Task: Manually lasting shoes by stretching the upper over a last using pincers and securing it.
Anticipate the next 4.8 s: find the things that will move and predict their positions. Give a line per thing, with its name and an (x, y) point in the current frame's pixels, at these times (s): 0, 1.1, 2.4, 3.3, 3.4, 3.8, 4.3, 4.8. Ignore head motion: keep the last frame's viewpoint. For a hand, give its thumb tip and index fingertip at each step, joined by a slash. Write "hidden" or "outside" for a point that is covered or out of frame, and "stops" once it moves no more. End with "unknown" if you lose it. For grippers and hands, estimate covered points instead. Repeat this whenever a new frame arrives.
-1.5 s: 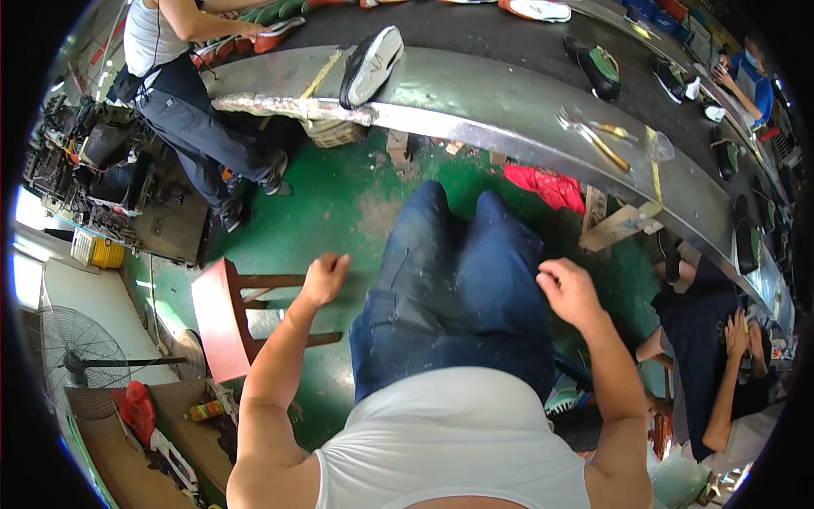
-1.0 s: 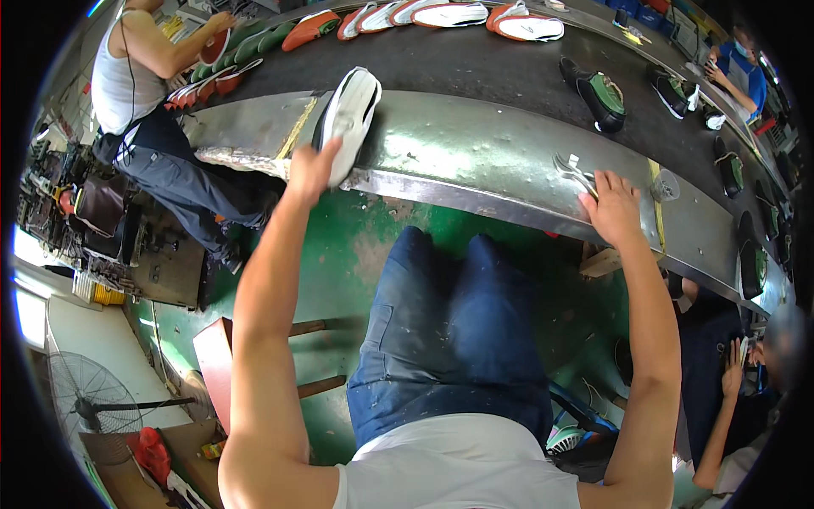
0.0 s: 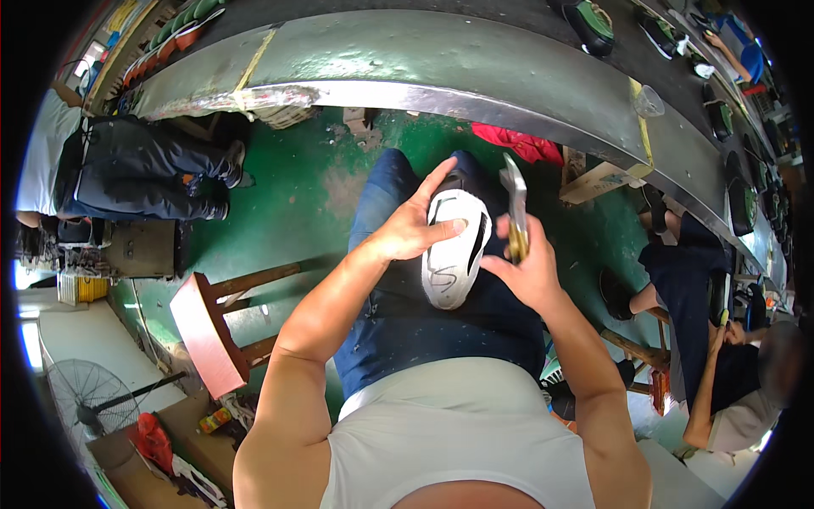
black leather shoe on green last: (454, 242) (432, 246) (445, 238) (459, 234) (459, 233) (452, 234) (447, 235) (432, 190)
lasting pincers with yellow handles: (515, 206) (465, 230) (481, 202) (461, 264) (460, 261) (483, 232) (493, 222) (524, 243)
left hand: (465, 226)/(458, 170) (425, 203)/(428, 178) (423, 243)/(430, 218) (417, 225)/(425, 230) (418, 224)/(424, 228) (438, 236)/(434, 205) (443, 271)/(416, 231) (442, 175)/(419, 121)
right hand: (486, 257)/(507, 220) (469, 253)/(469, 246) (463, 232)/(478, 226) (473, 287)/(479, 275) (476, 287)/(480, 274) (490, 255)/(497, 256) (496, 239)/(498, 247) (516, 268)/(514, 257)

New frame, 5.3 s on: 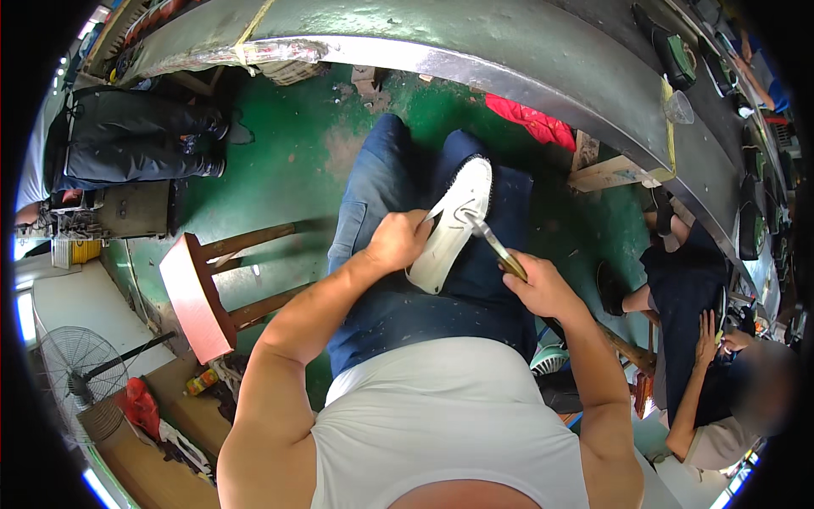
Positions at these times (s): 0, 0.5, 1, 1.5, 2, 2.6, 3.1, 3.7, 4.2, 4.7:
lasting pincers with yellow handles: (493, 244) (477, 232) (482, 218) (489, 221) (470, 242) (495, 194) (471, 260) (467, 292) (485, 239) (494, 237)
left hand: (437, 227)/(430, 218) (436, 221)/(425, 232) (454, 227)/(443, 197) (457, 219)/(443, 219) (457, 196)/(454, 184) (476, 206)/(456, 193) (477, 204)/(448, 194) (462, 237)/(436, 191) (448, 263)/(426, 211) (440, 241)/(431, 214)
right hand: (507, 277)/(505, 259) (487, 259)/(484, 256) (495, 245)/(496, 239) (510, 249)/(519, 244) (467, 269)/(464, 261) (499, 214)/(509, 232) (494, 284)/(490, 259) (502, 308)/(505, 299) (490, 280)/(493, 282) (503, 246)/(496, 264)

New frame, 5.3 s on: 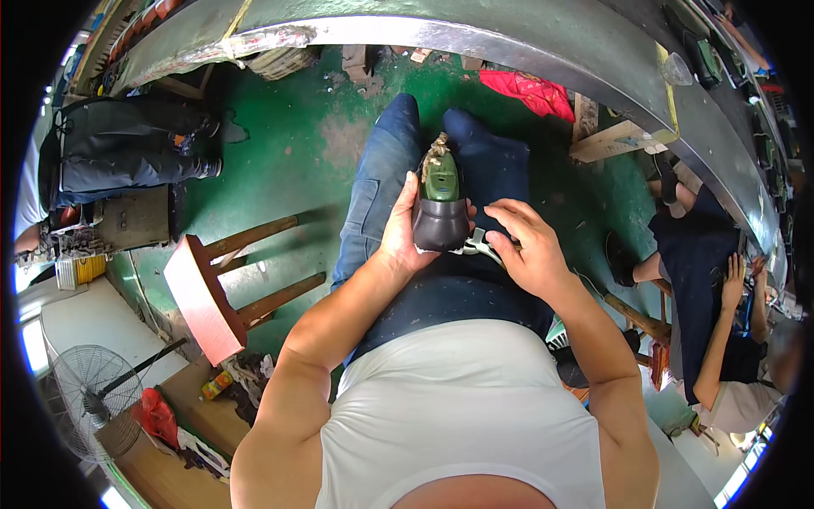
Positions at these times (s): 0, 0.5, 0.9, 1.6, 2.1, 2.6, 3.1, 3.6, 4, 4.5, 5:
black leather shoe on green last: (440, 201) (450, 224) (429, 122) outside stops
lasting pincers with yellow handles: (481, 247) (481, 247) (481, 247) (481, 247) (481, 247) (481, 247) (481, 247) (481, 247) (481, 247) (532, 223) (462, 180)
orange shoe on green last: hidden hidden hidden outside outside outside outside (460, 178) (467, 200) (420, 190) (411, 202)
left hand: (406, 172)/(452, 182) (414, 187)/(459, 193) (415, 143)/(425, 107) outside outside outside outside (467, 155)/(469, 134) (488, 162)/(477, 146) (419, 163)/(414, 120) (417, 157)/(423, 124)
right hand: (490, 236)/(491, 211) (440, 183)/(439, 185) (474, 230)/(480, 127) (568, 5)/outside (560, 11)/outside (553, 6)/outside outside (493, 156)/(492, 132) (506, 179)/(515, 173) (531, 258)/(528, 249) (474, 211)/(476, 205)

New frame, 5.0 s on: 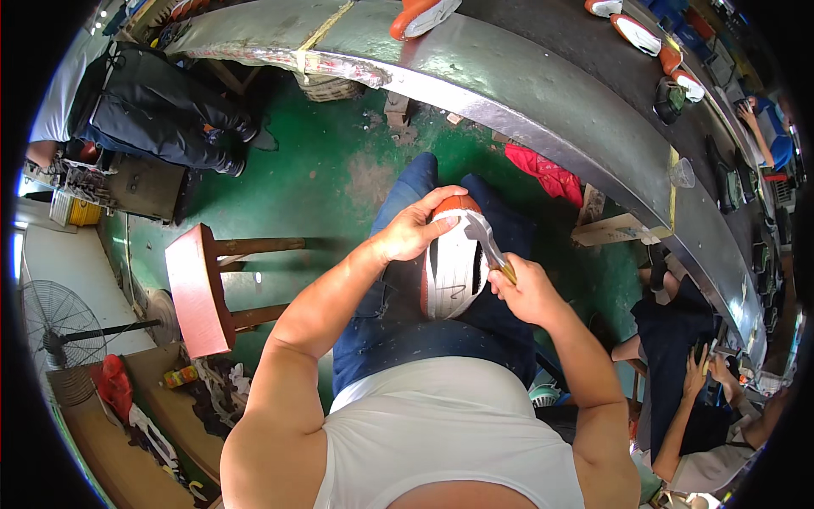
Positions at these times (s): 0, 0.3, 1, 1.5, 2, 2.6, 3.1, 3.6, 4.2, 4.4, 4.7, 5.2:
lasting pincers with yellow handles: (490, 247) (488, 262) (524, 243) (531, 265) (482, 293) (512, 279) (510, 268) (533, 288) (499, 279) (490, 276) (492, 282) (513, 290)
orange shoe on green last: (453, 257) (463, 257) (475, 257) (487, 259) (492, 260) (501, 255) (500, 254) (503, 246) (484, 269) (478, 269) (477, 262) (484, 261)
left hand: (457, 219)/(466, 191) (465, 223)/(476, 198) (473, 237)/(478, 202) (457, 291)/(468, 236) (461, 256)/(463, 249) (476, 277)/(493, 249) (466, 295)/(480, 251) (461, 270)/(463, 212) (463, 240)/(476, 247) (460, 245)/(476, 241) (478, 253)/(470, 227) (478, 259)/(495, 237)
right hand: (492, 275)/(493, 270) (498, 289)/(504, 275) (500, 272)/(513, 266) (521, 293)/(529, 283) (502, 315)/(508, 303) (523, 295)/(528, 286) (516, 279)/(521, 275) (518, 311)/(518, 299) (516, 302)/(517, 272) (507, 302)/(517, 296) (496, 302)/(498, 295) (520, 297)/(505, 304)

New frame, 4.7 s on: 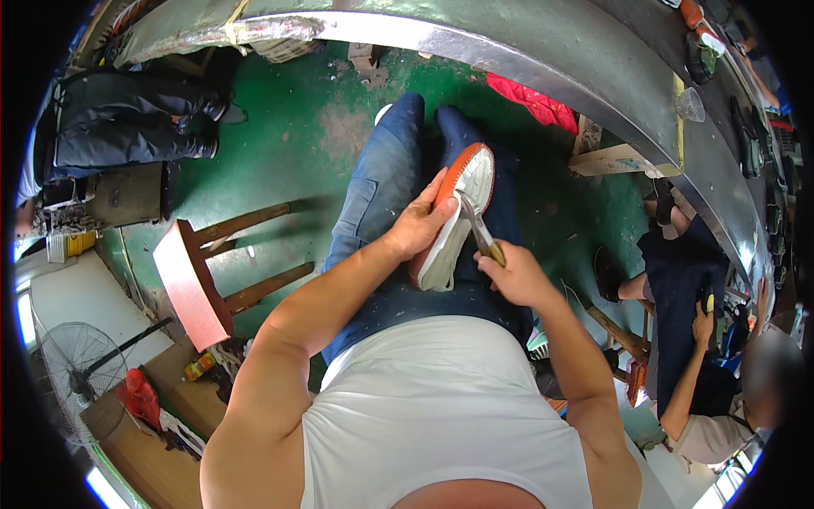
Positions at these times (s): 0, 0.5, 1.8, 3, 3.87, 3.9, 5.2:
lasting pincers with yellow handles: (480, 230) (506, 236) (462, 268) (489, 276) (489, 276) (489, 276) hidden
orange shoe on green last: (452, 218) (456, 218) (452, 218) (517, 61) (576, 48) (580, 52) outside
orange shoe on green last: outside outside outside outside outside outside (442, 214)
left hand: (456, 203)/(447, 173) (457, 209)/(474, 183) (457, 216)/(450, 184) (465, 50)/(523, 66) (588, 28)/(594, 43) (577, 19)/(582, 21) (500, 176)/(486, 156)
right hand: (481, 257)/(485, 248) (509, 249)/(493, 257) (492, 286)/(491, 267) (516, 230)/(542, 189) (565, 112)/(597, 77) (578, 108)/(596, 77) (504, 306)/(509, 272)

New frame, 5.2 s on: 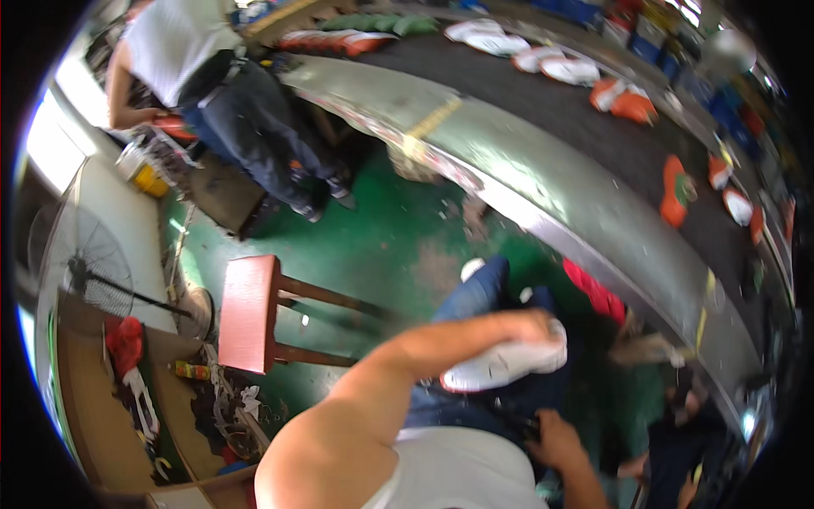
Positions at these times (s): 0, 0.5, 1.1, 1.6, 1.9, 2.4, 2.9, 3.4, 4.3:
lasting pincers with yellow handles: hidden (548, 390) (598, 343) (551, 360) (548, 369) (579, 356) (568, 370) (522, 380) (551, 346)
orange shoe on green last: (505, 360) (509, 353) (517, 357) (521, 360) (524, 364) (525, 360) stops
left hand: (558, 343)/(551, 325) (521, 317)/(524, 294) (532, 327)/(538, 303) (536, 330)/(547, 310) (544, 337)/(552, 317) (529, 346)/(533, 323) (500, 383)/(512, 339) (509, 337)/(514, 342) (517, 368)/(535, 347)
right hand: (527, 443)/(540, 418) (532, 420)/(530, 408) (578, 372)/(570, 360) (535, 378)/(537, 376) (542, 396)/(548, 389) (554, 368)/(560, 371) (553, 390)/(560, 385) (529, 406)/(539, 394) (551, 362)/(555, 359)

